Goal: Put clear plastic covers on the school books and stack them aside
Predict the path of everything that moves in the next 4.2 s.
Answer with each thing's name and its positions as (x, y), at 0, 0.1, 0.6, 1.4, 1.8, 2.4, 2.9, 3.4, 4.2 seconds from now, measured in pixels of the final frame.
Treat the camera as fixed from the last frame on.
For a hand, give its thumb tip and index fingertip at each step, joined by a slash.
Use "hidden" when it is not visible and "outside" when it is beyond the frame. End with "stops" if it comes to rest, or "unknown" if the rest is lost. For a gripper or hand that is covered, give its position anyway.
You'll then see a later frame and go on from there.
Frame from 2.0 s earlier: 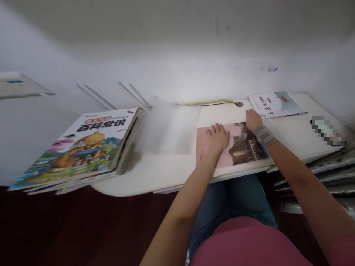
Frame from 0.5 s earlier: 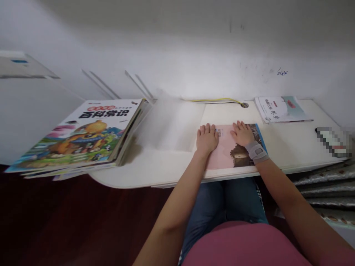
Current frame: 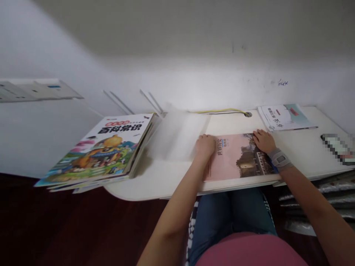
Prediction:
left hand: (214, 139)/(211, 139) (211, 138)/(209, 138) (206, 137)/(202, 130) (213, 132)/(212, 130) (213, 133)/(212, 131) (234, 131)/(234, 131) (231, 136)/(231, 139) (229, 131)/(226, 136) (218, 134)/(215, 139)
right hand: (255, 137)/(254, 132) (254, 136)/(253, 133) (254, 136)/(253, 134) (247, 136)/(245, 131) (245, 132)/(245, 134) (251, 131)/(251, 134) (242, 134)/(241, 135) (237, 130)/(237, 133) (257, 131)/(259, 134)

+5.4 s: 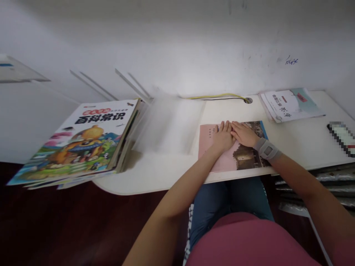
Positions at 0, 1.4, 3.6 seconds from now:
pink history book in clear cover: (234, 146) (239, 149) (294, 102)
left hand: (236, 134)/(232, 124) (206, 148)/(205, 151) (271, 111)/(265, 101)
right hand: (235, 131)/(232, 125) (251, 130)/(253, 121) (309, 112)/(318, 110)

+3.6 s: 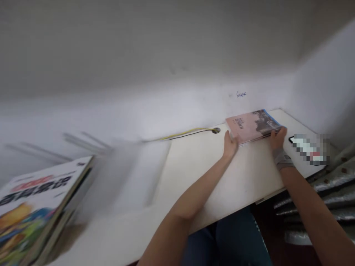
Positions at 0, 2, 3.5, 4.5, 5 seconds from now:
pink history book in clear cover: (254, 126) (188, 171) stops
children's encyclopedia with white back: (30, 211) (30, 211) (23, 222) (22, 207) (9, 175)
clear plastic book cover: hidden (184, 150) (194, 184) stops
left hand: (237, 137)/(231, 129) (171, 223)/(185, 205) (24, 245)/(34, 225) outside unknown
right hand: (273, 130)/(281, 125) (204, 192)/(211, 170) (242, 189)/(242, 174) (242, 190)/(243, 177) (238, 190)/(239, 178)

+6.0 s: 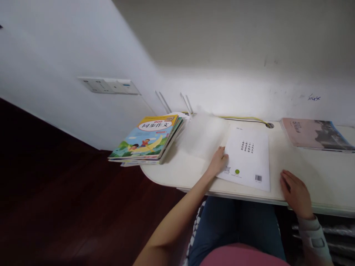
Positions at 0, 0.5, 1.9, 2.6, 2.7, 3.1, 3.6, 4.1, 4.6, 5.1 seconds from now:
children's encyclopedia with white back: (246, 156) (232, 153) (224, 153) (229, 152) (234, 152) (241, 151) (243, 152) (244, 151) (247, 152) (249, 153)
left hand: (226, 156)/(228, 148) (212, 156)/(214, 148) (205, 160)/(204, 157) (253, 181)/(253, 158) (259, 183)/(257, 159) (263, 183)/(267, 172) (270, 181)/(273, 175) (274, 182)/(276, 176) (274, 190)/(277, 181) (270, 157)/(270, 149)
right hand: (281, 181)/(280, 174) (280, 183)/(278, 176) (247, 190)/(244, 179) (254, 178)/(249, 178) (258, 174)/(253, 177) (278, 174)/(278, 171) (280, 178)/(280, 168) (284, 177)/(284, 164) (282, 176)/(281, 166) (277, 177)/(276, 171)

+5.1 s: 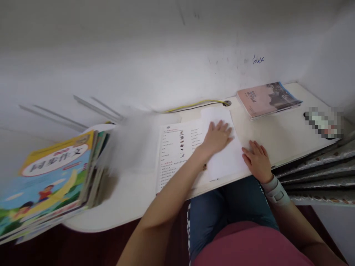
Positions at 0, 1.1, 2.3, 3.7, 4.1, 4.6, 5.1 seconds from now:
left hand: (233, 139)/(232, 131) (223, 129)/(221, 118) (223, 162)/(216, 143) (230, 181)/(230, 155) (227, 179)/(228, 159) (228, 179)/(228, 161) (229, 179)/(230, 162)
right hand: (244, 156)/(242, 149) (244, 155)/(241, 150) (250, 149)/(252, 137) (246, 152)/(246, 141) unknown

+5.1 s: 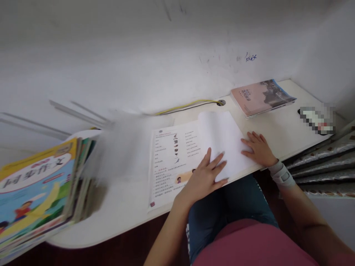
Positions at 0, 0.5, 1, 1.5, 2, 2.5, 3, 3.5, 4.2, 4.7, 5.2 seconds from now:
children's encyclopedia with white back: (196, 158) (197, 158) (198, 156) (203, 152) (204, 151) (203, 152) (204, 152) (204, 154) (210, 150) (199, 157) (203, 157)
left hand: (226, 181)/(226, 163) (229, 178)/(229, 161) (226, 181)/(230, 159) (203, 113)/(203, 114) (205, 113)/(205, 114) (211, 114)/(207, 118) (214, 116)/(209, 110) (229, 147)/(217, 133) (179, 158)/(164, 150) (164, 165)/(153, 156) (162, 165)/(152, 157)
right hand: (242, 152)/(242, 140) (242, 151)/(242, 140) (243, 150)/(243, 138) (243, 145)/(245, 133) (242, 147)/(244, 133) unknown

